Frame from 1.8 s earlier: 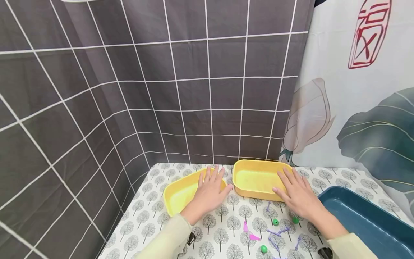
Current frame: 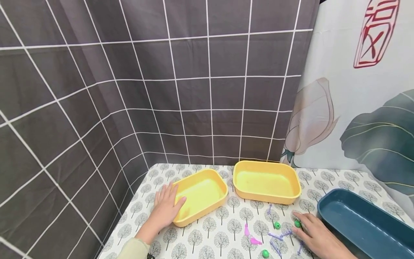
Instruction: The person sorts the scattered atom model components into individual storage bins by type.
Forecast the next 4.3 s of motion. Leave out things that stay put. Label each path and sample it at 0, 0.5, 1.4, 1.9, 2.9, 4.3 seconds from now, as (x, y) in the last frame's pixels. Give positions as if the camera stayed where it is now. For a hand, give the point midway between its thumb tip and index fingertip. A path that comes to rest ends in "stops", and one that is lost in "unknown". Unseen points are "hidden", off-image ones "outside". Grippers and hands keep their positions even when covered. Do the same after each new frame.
green atom ball: (298, 224) (298, 224) (285, 214) (271, 209) (245, 196) (210, 182)
right hand: (295, 224) (296, 227) (286, 218) (272, 212) (247, 197) (213, 182)

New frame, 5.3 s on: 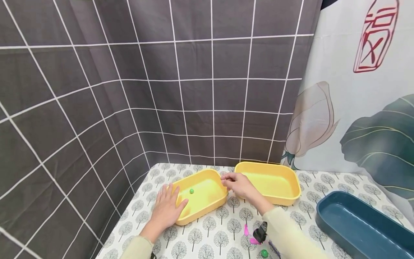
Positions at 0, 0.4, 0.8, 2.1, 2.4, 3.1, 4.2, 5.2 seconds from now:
green atom ball: (276, 226) (276, 226) (276, 226) (276, 226) (276, 226) (276, 226) (277, 222) (268, 209)
right hand: (224, 182) (243, 189) (255, 197) (278, 217) (280, 220) (280, 227) (279, 225) (270, 213)

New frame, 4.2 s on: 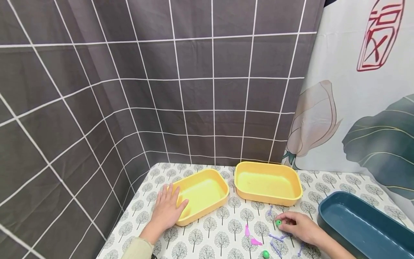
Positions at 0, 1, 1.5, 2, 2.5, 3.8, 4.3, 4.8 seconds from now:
green atom ball: (279, 223) (270, 210) (263, 206) (255, 203) (248, 199) (226, 187) (217, 183) (213, 180)
right hand: (281, 226) (272, 213) (265, 210) (257, 205) (250, 200) (228, 188) (219, 185) (214, 182)

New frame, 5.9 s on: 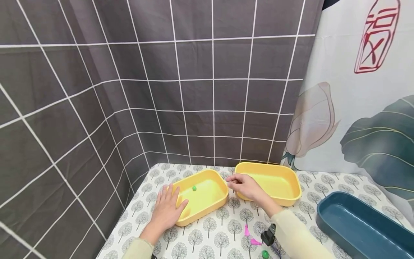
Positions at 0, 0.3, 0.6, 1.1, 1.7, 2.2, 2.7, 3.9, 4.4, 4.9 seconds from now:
right hand: (230, 184) (238, 190) (243, 195) (254, 207) (267, 227) (269, 240) (269, 248) (268, 256) stops

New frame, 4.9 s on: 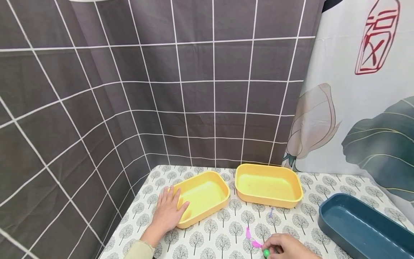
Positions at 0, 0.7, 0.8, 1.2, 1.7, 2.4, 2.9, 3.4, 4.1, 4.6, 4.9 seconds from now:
green atom ball: (266, 253) (259, 240) (257, 238) (252, 229) (244, 219) (230, 208) (220, 196) (209, 186) (207, 183) (207, 206) (207, 206)
right hand: (268, 257) (260, 245) (259, 242) (254, 232) (246, 222) (231, 210) (222, 199) (211, 189) (211, 185) (226, 189) (245, 197)

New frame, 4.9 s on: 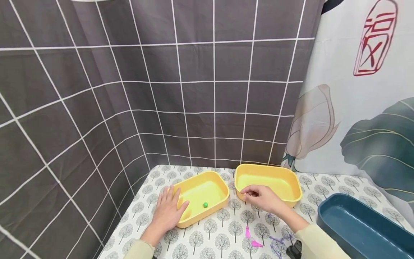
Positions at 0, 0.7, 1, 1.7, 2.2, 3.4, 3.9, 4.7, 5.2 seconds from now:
thin purple bond stick: (286, 237) (286, 237) (286, 237) (286, 237) (286, 237) (286, 235) (287, 229) (282, 217) (278, 199)
right hand: (244, 196) (271, 211) (278, 217) (288, 231) (292, 237) (294, 238) (294, 234) (290, 223) (284, 203)

